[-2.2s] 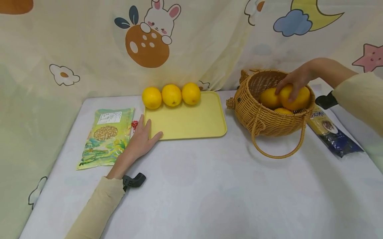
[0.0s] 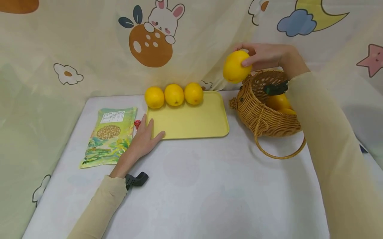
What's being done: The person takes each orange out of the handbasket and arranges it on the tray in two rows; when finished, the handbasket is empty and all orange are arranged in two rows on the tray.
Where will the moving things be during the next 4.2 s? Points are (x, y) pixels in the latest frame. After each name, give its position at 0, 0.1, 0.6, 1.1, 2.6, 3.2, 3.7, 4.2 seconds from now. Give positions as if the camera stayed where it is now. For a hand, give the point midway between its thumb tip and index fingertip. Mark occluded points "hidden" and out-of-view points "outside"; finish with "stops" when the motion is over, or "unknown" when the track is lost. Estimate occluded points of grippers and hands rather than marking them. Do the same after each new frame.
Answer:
orange: (237, 66) (233, 67) (213, 70) (196, 72) (211, 88) (212, 91) stops
right hand: (238, 60) (233, 60) (208, 63) (194, 60) (211, 75) (211, 80) (204, 62) (242, 34)

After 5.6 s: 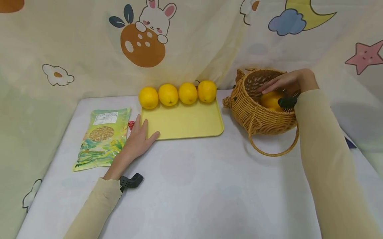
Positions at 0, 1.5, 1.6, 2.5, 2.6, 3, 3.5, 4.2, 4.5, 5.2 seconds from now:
orange: (273, 101) (263, 95) (263, 94) (256, 64) (253, 61) (230, 58) (199, 73) (160, 96) (158, 102) (152, 109)

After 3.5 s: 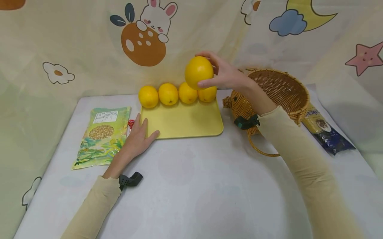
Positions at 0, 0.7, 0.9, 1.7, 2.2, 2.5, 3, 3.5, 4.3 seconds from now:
orange: (199, 73) (160, 96) (159, 101) (152, 108) (152, 111) stops
right hand: (198, 68) (158, 93) (157, 99) (150, 106) (150, 108) (150, 110) stops

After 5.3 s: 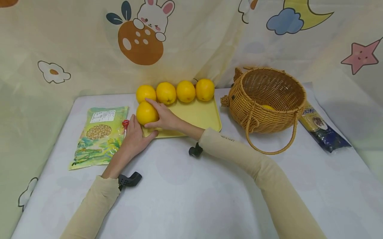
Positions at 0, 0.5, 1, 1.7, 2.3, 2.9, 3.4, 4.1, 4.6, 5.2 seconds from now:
orange: (147, 114) (147, 114) (155, 111) stops
orange: (267, 108) (267, 108) (267, 108) (267, 108) (267, 108) (267, 108) (267, 108) hidden hidden (266, 68)
right hand: (145, 111) (145, 113) (183, 109) (264, 65) (256, 81) (247, 89) (241, 98) (245, 106) (244, 103) (265, 63)

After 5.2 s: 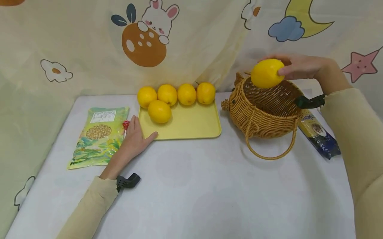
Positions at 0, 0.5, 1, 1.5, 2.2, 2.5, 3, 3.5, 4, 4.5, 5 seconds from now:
orange: (267, 74) (251, 58) (209, 74) (181, 90) (177, 107) (172, 111) stops
right hand: (266, 68) (254, 54) (210, 70) (181, 84) (176, 105) (171, 109) (168, 112) (169, 110) (173, 109) (190, 110) (248, 76)

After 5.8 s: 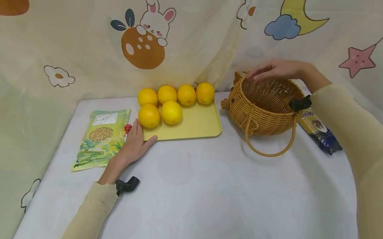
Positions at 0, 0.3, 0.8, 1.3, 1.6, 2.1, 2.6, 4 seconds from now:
orange: hidden hidden hidden hidden (255, 105) (255, 104) (253, 97) (192, 98)
right hand: (253, 80) (249, 89) (248, 106) (247, 107) (247, 102) (246, 102) (250, 95) (189, 93)

